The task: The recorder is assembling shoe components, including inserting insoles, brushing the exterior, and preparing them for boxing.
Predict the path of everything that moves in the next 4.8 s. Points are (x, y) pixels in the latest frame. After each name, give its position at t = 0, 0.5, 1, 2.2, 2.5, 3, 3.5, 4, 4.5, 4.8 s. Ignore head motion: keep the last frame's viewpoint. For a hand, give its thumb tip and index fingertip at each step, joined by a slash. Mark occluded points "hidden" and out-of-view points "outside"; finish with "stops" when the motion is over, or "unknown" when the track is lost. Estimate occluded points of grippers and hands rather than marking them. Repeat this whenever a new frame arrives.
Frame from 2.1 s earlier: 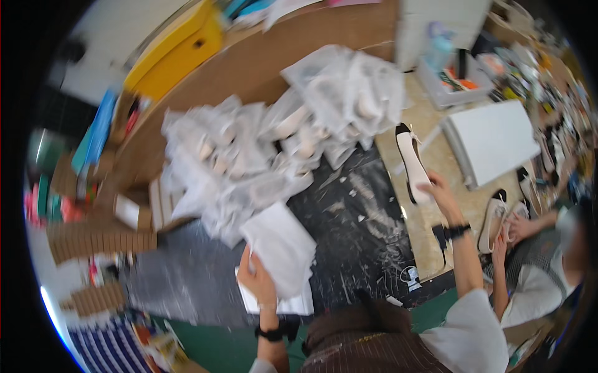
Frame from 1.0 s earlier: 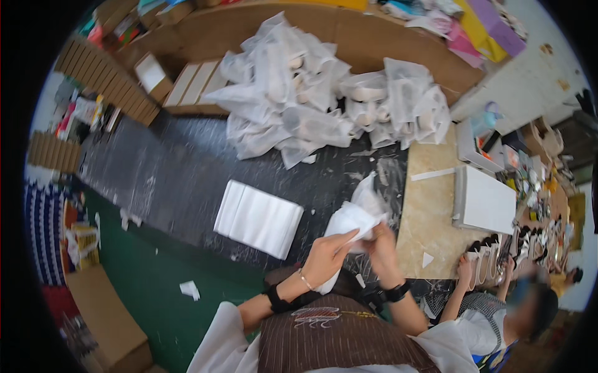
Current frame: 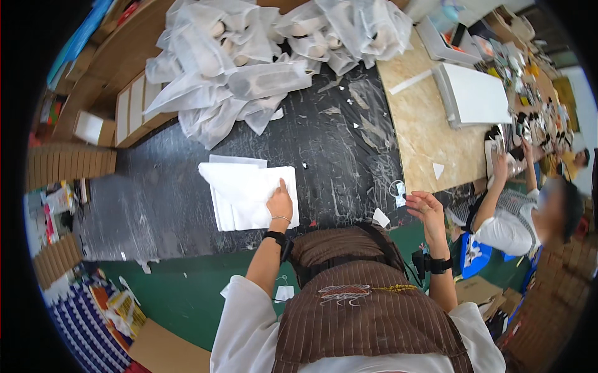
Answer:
bunch of white fabric shoe bags: (248, 189) (248, 187) (245, 192) (436, 185) (436, 185) hidden hidden hidden hidden hidden
left hand: (284, 191)/(280, 178) (293, 195)/(276, 175) (219, 180)/(217, 174) (417, 220)/(419, 219) (465, 244)/(466, 237) (494, 244)/(492, 236) (530, 195)/(532, 184) (536, 161)/(540, 145) (534, 152)/(537, 135) (534, 151)/(537, 136)
right hand: (418, 200)/(413, 194) (389, 239)/(384, 236) (407, 259)/(405, 256) (530, 344)/(533, 340) (538, 333)/(540, 331) (552, 269)/(554, 265) (542, 230)/(543, 226) (547, 213)/(546, 211) (556, 183)/(555, 181) (555, 184)/(553, 181)

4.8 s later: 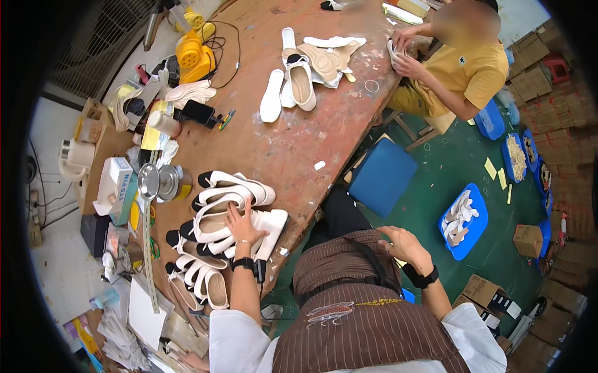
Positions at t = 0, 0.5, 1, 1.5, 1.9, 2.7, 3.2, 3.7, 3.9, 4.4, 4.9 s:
cream flat shoe with black toe: (300, 82) (300, 82) (300, 82) (300, 82) (300, 82) (300, 82) (300, 82) (300, 82) (300, 82) (299, 79) (268, 109)
cream flat shoe with black toe: (396, 54) (396, 54) (396, 54) (396, 54) (396, 54) (396, 54) (396, 54) (396, 54) (396, 54) (396, 54) (334, 108)
right hand: (383, 241)/(382, 229) (390, 228)/(391, 216) (365, 201)/(363, 189) (350, 172)/(353, 143) (333, 108)/(333, 90) (399, 199)/(394, 195) (388, 206)/(383, 201) (387, 201)/(382, 197) (386, 203)/(380, 197) (387, 189)/(383, 184) (357, 123)/(355, 118)

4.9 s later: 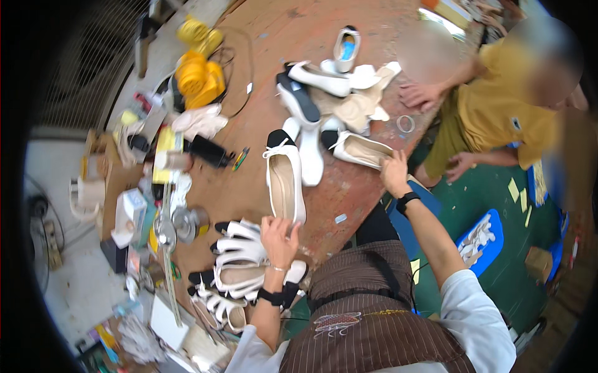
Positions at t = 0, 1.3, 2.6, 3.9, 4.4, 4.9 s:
cream flat shoe with black toe: (284, 179) (193, 316) (203, 232) stops
cream flat shoe with black toe: (360, 149) (228, 265) (252, 239) stops
cream flat shoe with black toe and blue shank: (297, 99) (297, 99) (297, 99) (297, 99) (245, 199) (338, 201)
cream flat shoe with black toe and blue shank: (347, 49) (347, 49) (346, 49) (292, 164) stops
cream flat shoe with black toe and blue shank: (319, 78) (319, 78) (315, 83) (274, 189) (281, 199) (281, 199)
beige insole with white underside: hidden hidden hidden (400, 61) (419, 161) (419, 153)
left hand: (299, 224)/(292, 223) (203, 327)/(206, 328) (317, 85)/(293, 90) (298, 202)/(286, 196) (262, 210)/(250, 213) (324, 229)/(334, 220)
right hand: (383, 171)/(382, 164) (256, 267)/(237, 260) (344, 72)/(345, 64) (394, 51)/(382, 47) (424, 139)/(407, 147) (427, 133)/(404, 137)

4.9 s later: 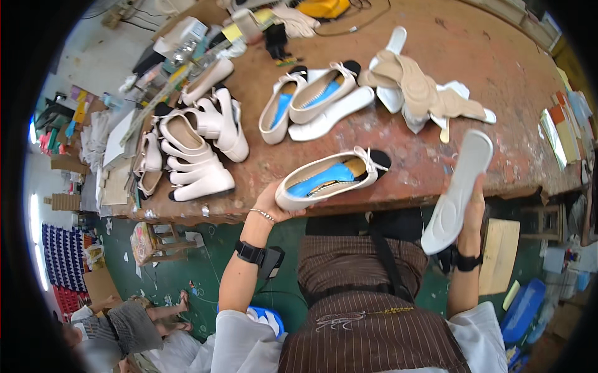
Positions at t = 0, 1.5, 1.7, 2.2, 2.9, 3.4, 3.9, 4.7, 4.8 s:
cream flat shoe with black toe and blue shank: (332, 177) (338, 178) (339, 177) (357, 179) (359, 171) (356, 171) (357, 169) (280, 155) (191, 126)
beige insole with white underside: (457, 192) (337, 169) (341, 171) (353, 170) (356, 162) (346, 183) (347, 169) (270, 164) (188, 134)
left hand: (288, 176)/(307, 180) (299, 182)/(299, 170) (297, 180)/(293, 169) (350, 180)/(329, 166) (350, 179)/(335, 167) (362, 219)/(332, 179) (362, 219)/(332, 181) (259, 198)/(233, 178) (200, 165)/(175, 157)
right hand: (484, 174)/(455, 159) (308, 195)/(300, 187) (320, 190)/(312, 186) (352, 198)/(388, 153) (362, 145)/(380, 115) (360, 160)/(360, 154) (346, 174)/(360, 150) (467, 120)/(464, 122) (465, 113)/(464, 116)

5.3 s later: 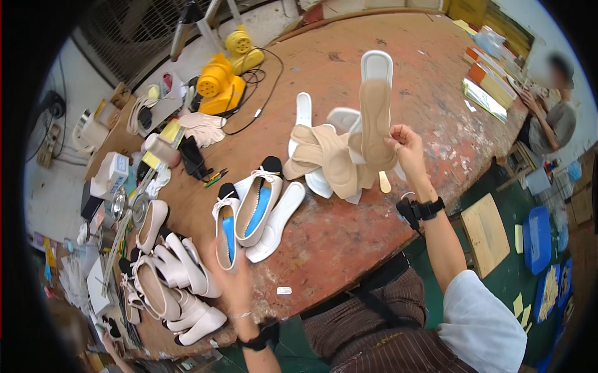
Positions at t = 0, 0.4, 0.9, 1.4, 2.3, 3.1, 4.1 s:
cream flat shoe with black toe and blue shank: (258, 202) (258, 202) (258, 202) (258, 202) (275, 242) (300, 287) (292, 275)
beige insole with white underside: (376, 126) (342, 168) (434, 174) (341, 267) (326, 257) (305, 283) (288, 274)
clump of beige and white insoles: (375, 110) (323, 150) (331, 157) (347, 197) stops
left hand: (243, 254)/(223, 238) (334, 190)/(331, 170) (314, 170)/(309, 162) (310, 251)/(321, 244) (269, 281)/(261, 279) (295, 319)/(236, 305) (300, 306)/(279, 300)
right hand: (388, 138)/(389, 133) (362, 175)/(354, 162) (451, 163)/(428, 151) (381, 255)/(356, 240) (361, 260)/(349, 245) (288, 308)/(278, 304) (303, 270)/(290, 261)

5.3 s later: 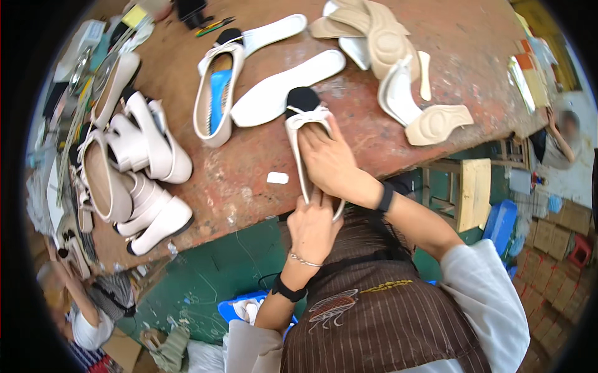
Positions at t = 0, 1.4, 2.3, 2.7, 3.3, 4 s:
cream flat shoe with black toe and blue shank: (314, 149) (75, 180) stops
cream flat shoe with black toe and blue shank: (219, 90) (219, 90) (230, 150) (267, 156) (266, 175) (279, 167)
beige insole with white underside: (315, 149) (61, 183) (61, 183) hidden hidden hidden
beige insole with white underside: (287, 89) (287, 89) (304, 93) (437, 76) (366, 127) (290, 167)
clump of beige and white insoles: (416, 108) (436, 81) stops
left hand: (337, 213)/(329, 194) (194, 134)/(166, 113) (254, 214)/(249, 213) (279, 197)/(273, 191) (272, 208)/(235, 187) (286, 212)/(203, 221)
right hand: (309, 155)/(302, 127) (476, 86)/(473, 74) (322, 101)/(314, 80) (413, 81)/(413, 39) (394, 94)/(363, 69) (270, 204)/(265, 200)

